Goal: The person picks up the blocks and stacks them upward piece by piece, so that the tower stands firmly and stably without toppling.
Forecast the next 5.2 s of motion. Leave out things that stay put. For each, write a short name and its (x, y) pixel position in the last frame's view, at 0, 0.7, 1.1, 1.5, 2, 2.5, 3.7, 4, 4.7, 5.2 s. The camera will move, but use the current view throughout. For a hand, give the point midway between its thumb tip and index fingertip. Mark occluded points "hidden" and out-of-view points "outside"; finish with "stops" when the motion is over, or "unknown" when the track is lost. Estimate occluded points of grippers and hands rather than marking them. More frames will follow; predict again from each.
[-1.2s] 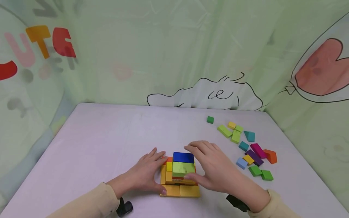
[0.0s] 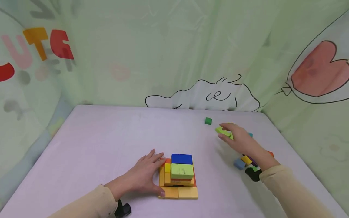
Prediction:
lime green rectangular block: (223, 131) (218, 137) (216, 139) (210, 154) (211, 151) (184, 153) (182, 157) stops
right hand: (226, 131) (226, 140) (224, 140) (218, 157) (222, 155) (199, 156) (197, 159) (197, 159) (242, 132) (239, 139)

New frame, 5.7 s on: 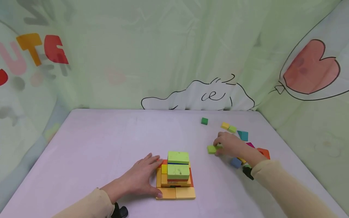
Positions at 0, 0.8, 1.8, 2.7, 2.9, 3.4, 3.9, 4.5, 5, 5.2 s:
lime green rectangular block: (214, 149) (203, 159) (203, 159) (203, 159) (203, 159) (204, 163) (186, 162) (178, 168) stops
right hand: (222, 152) (195, 152) (191, 158) (208, 146) (219, 156) (218, 166) (204, 164) (195, 169) (195, 167) (190, 162)

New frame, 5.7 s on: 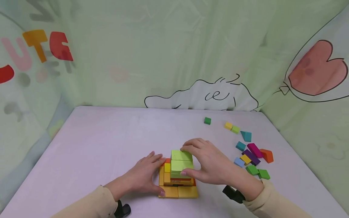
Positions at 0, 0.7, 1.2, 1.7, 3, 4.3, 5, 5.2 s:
left hand: (175, 177) (175, 175) (176, 176) (177, 176) (170, 197) (176, 174) (169, 193) (170, 193)
right hand: (188, 161) (188, 161) (189, 161) (188, 161) (205, 195) (197, 177) (207, 190) (207, 189)

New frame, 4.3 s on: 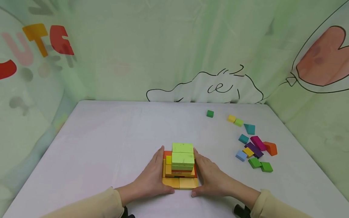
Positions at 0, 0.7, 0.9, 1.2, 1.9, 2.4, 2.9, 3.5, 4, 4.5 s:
small dark green square block: (210, 114) (210, 114) (210, 114) (210, 114) (210, 114) (210, 114) (210, 114) (210, 114) (210, 114) (203, 129)
left hand: (178, 167) (171, 185) (172, 184) (171, 185) (172, 185) (178, 158) (193, 154) (192, 156) stops
right hand: (198, 169) (208, 182) (208, 181) (208, 182) (207, 182) (210, 176) (213, 170) (237, 126) (221, 114) (214, 132)

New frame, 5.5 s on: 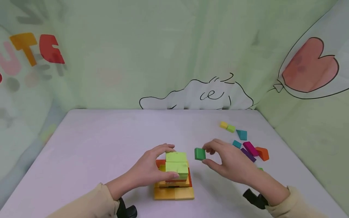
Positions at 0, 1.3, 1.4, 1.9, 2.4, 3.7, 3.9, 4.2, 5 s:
small dark green square block: (200, 154) (171, 155) stops
small yellow square block: (224, 125) (224, 125) (224, 125) (221, 125) (220, 125) (210, 148) (203, 145) (187, 151) (183, 155)
right hand: (209, 159) (183, 156) (183, 156) (215, 118) (228, 123) (219, 151) (212, 148) (197, 155) (194, 156)

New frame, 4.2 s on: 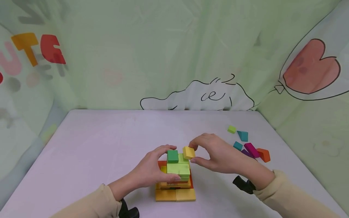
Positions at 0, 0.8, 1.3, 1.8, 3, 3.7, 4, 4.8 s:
small yellow square block: (189, 153) (184, 156) (183, 156) stops
small lime green square block: (232, 130) (232, 130) (232, 130) (232, 130) (216, 147) (208, 164) (206, 151) (173, 167)
right hand: (199, 156) (196, 157) (195, 158) (195, 152) (222, 148) (218, 166) (216, 155) (186, 169)

